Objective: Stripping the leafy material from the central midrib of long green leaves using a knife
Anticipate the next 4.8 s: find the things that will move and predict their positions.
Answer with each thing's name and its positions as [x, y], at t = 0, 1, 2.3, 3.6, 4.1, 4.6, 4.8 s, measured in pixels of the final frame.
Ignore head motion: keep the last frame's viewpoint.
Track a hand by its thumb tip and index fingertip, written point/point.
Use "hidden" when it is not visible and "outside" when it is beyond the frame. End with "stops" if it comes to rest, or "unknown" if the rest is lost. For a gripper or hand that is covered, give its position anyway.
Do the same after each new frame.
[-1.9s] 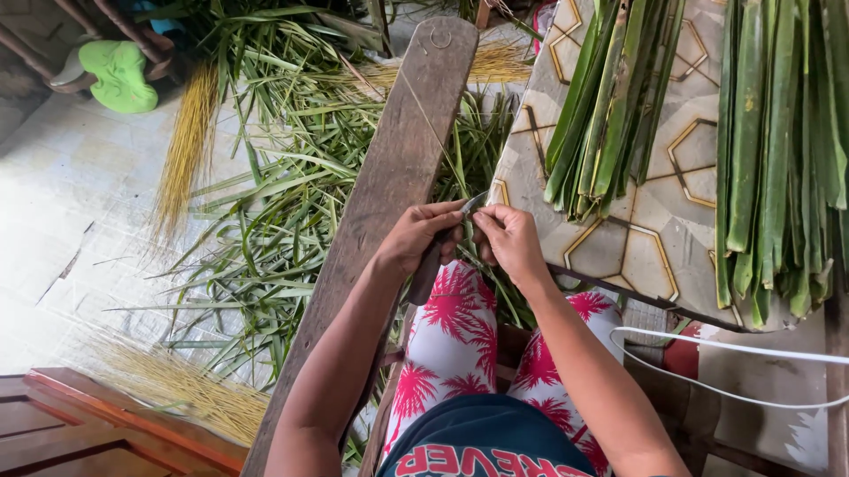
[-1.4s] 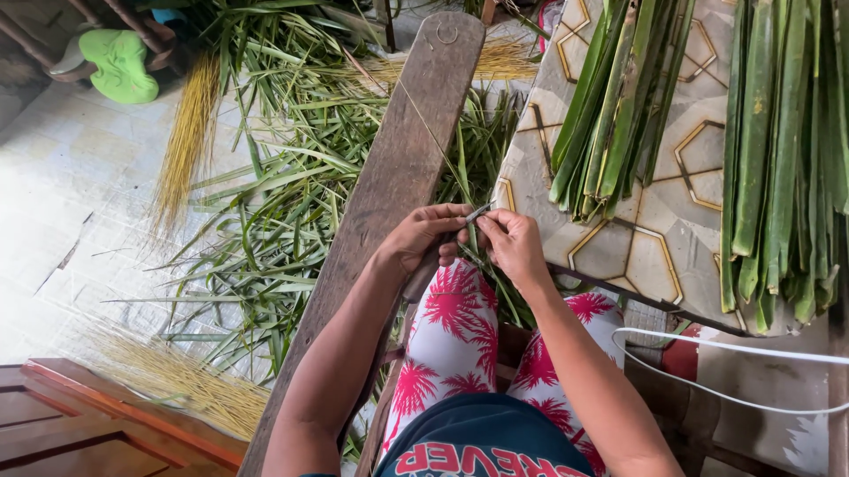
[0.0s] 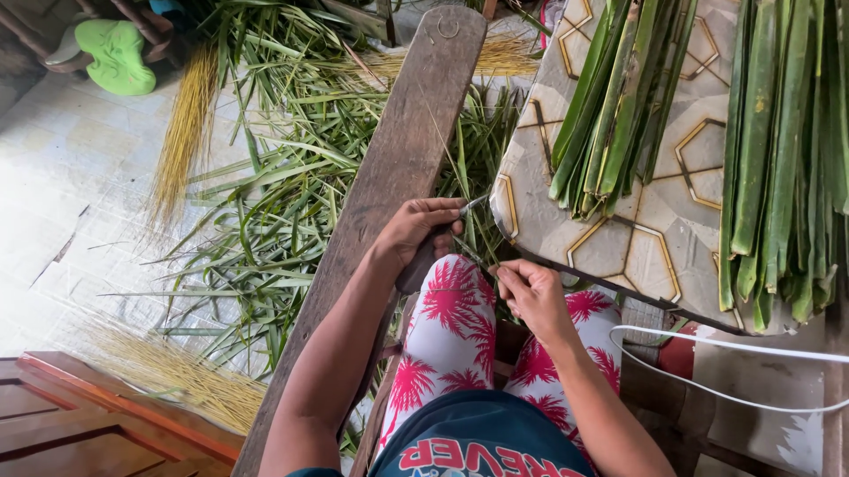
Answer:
small knife with dark handle: [435, 238] [429, 235] [424, 232] [402, 217] [383, 209] [377, 209] [393, 216]
long thin leaf midrib: [459, 192] [457, 232] [485, 261] [490, 274] [505, 285] [515, 292] [476, 185]
left hand: [454, 213]/[462, 203] [445, 201]/[454, 192] [438, 196]/[445, 187] [414, 184]/[418, 173] [392, 175]/[395, 163] [371, 169]/[376, 150] [381, 170]/[390, 173]
right hand: [502, 271]/[492, 273] [544, 363]/[530, 359] [592, 430]/[582, 436] unknown

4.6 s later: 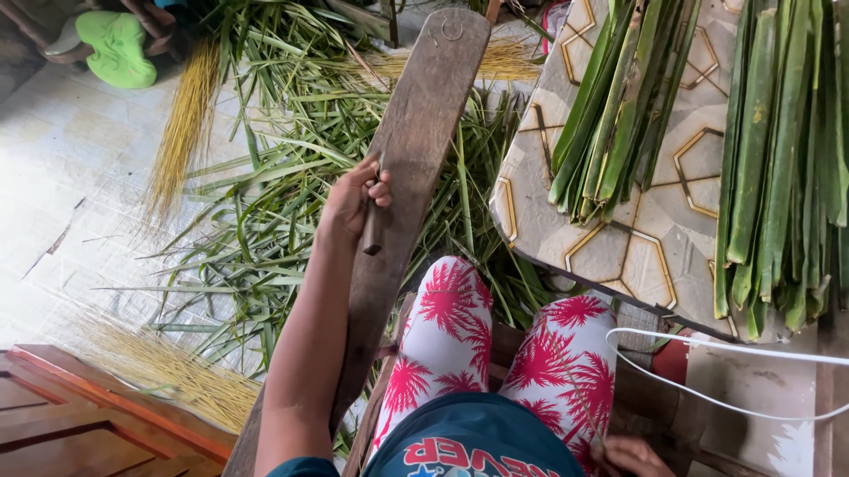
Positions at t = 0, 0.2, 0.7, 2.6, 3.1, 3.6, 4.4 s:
small knife with dark handle: [375, 205] [391, 213] [411, 227] [412, 225] stops
long thin leaf midrib: [511, 291] [475, 184] [456, 112] [415, 151] [414, 147] [419, 153] [423, 139]
left hand: [371, 164]/[377, 147] [381, 167]/[390, 170] [425, 187]/[437, 173] [429, 191]/[438, 178] [429, 191]/[437, 179] [429, 192]/[438, 183] [436, 191]/[446, 179]
right hand: [609, 455]/[593, 447] [555, 368]/[535, 368] [478, 206]/[468, 207] unknown

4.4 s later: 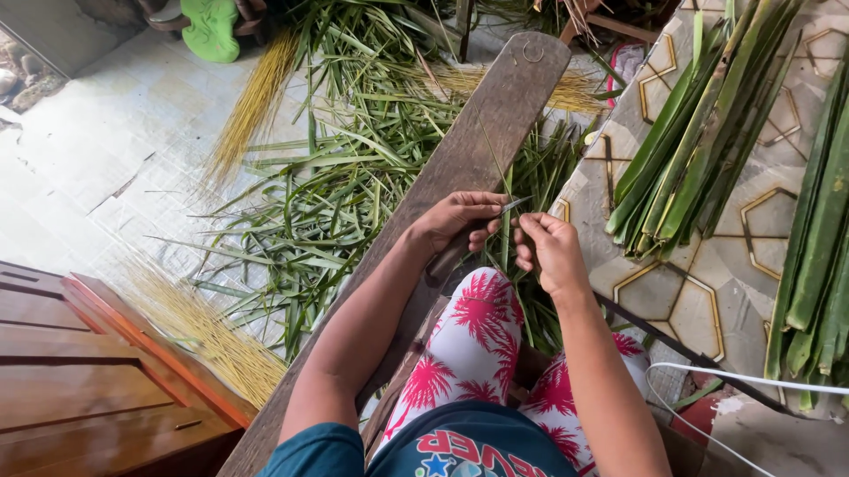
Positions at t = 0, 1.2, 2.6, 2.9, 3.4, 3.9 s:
long thin leaf midrib: [494, 156] [482, 141] [497, 205] [498, 213] [506, 230] [514, 249]
right hand: [526, 215]/[517, 221] [522, 232]/[514, 236] [555, 340]/[547, 340] [563, 363]/[552, 366] [576, 391]/[564, 392] [592, 421]/[576, 421]

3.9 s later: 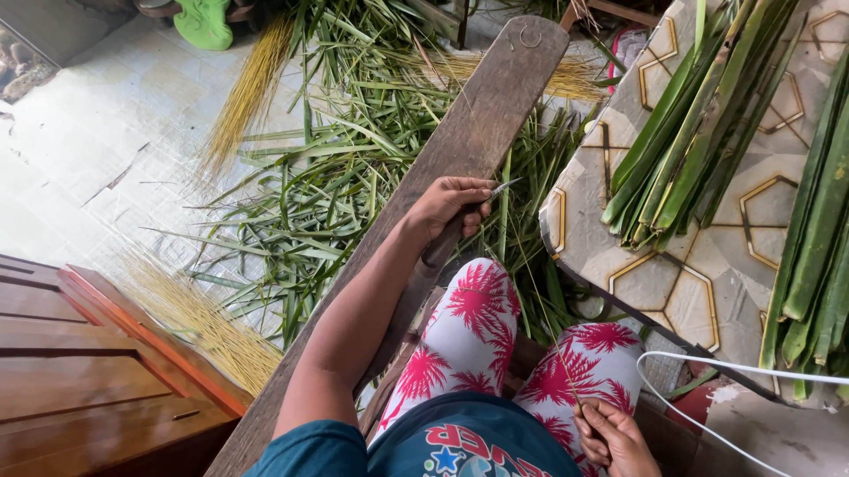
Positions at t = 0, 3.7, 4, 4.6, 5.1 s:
long thin leaf midrib: [509, 238] [538, 277] [523, 156] [487, 95] [470, 100]
left hand: [485, 191]/[493, 188] [472, 179]/[482, 170] [473, 181]/[481, 176] [480, 193]/[490, 185] [480, 195]/[490, 186]
right hand: [588, 409]/[572, 410] [616, 460]/[605, 447] [566, 342]/[552, 338] [519, 213]/[510, 211] [508, 205]/[502, 203]

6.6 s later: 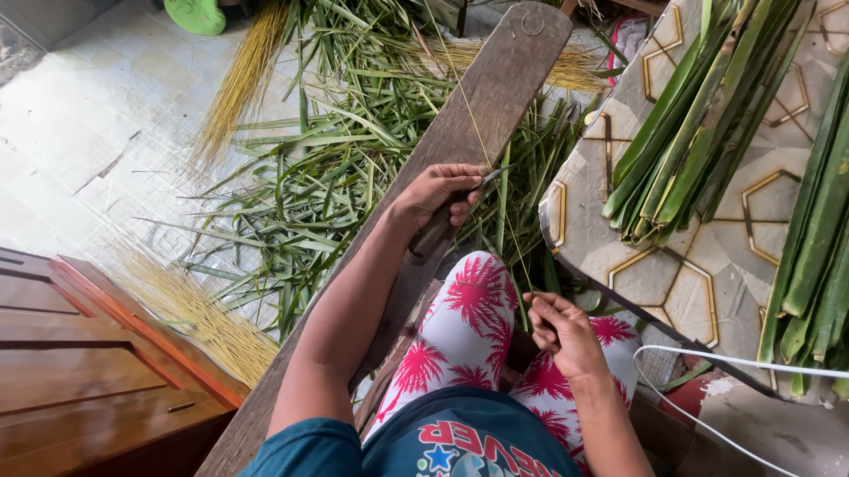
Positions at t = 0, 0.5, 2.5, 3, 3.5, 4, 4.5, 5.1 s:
long thin leaf midrib: [483, 152] [495, 193] [532, 289] [538, 275] [543, 265] [493, 123] [461, 103] [450, 131]
right hand: [538, 301]/[527, 294] [562, 367]/[548, 360] unknown

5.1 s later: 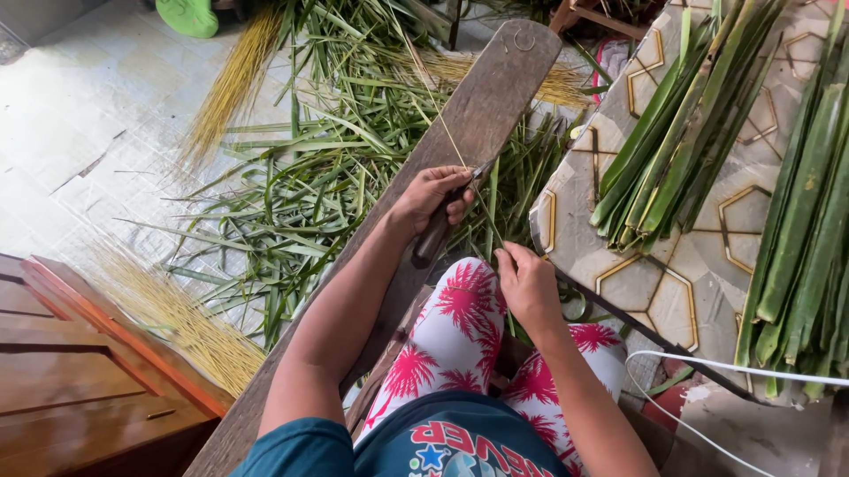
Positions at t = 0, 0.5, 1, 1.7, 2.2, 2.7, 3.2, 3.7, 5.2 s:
long thin leaf midrib: [448, 135] [454, 130] [462, 85] [468, 88] [473, 89] [472, 109] [485, 122] [475, 102] [467, 111]
left hand: [467, 173]/[470, 173] [470, 178]/[474, 176] [474, 186]/[484, 177] [472, 186]/[480, 180] [475, 189]/[481, 183] [471, 184]/[477, 177] [471, 181]/[478, 175] [476, 191]/[485, 185] [480, 172]/[485, 166]
right hand: [498, 251]/[502, 245] [506, 229]/[499, 229] [492, 189]/[485, 207] [489, 194]/[480, 205] [490, 200]/[480, 207] [494, 235]/[480, 234] [515, 259]/[502, 256] [497, 204]/[487, 205] [528, 235]/[507, 241]

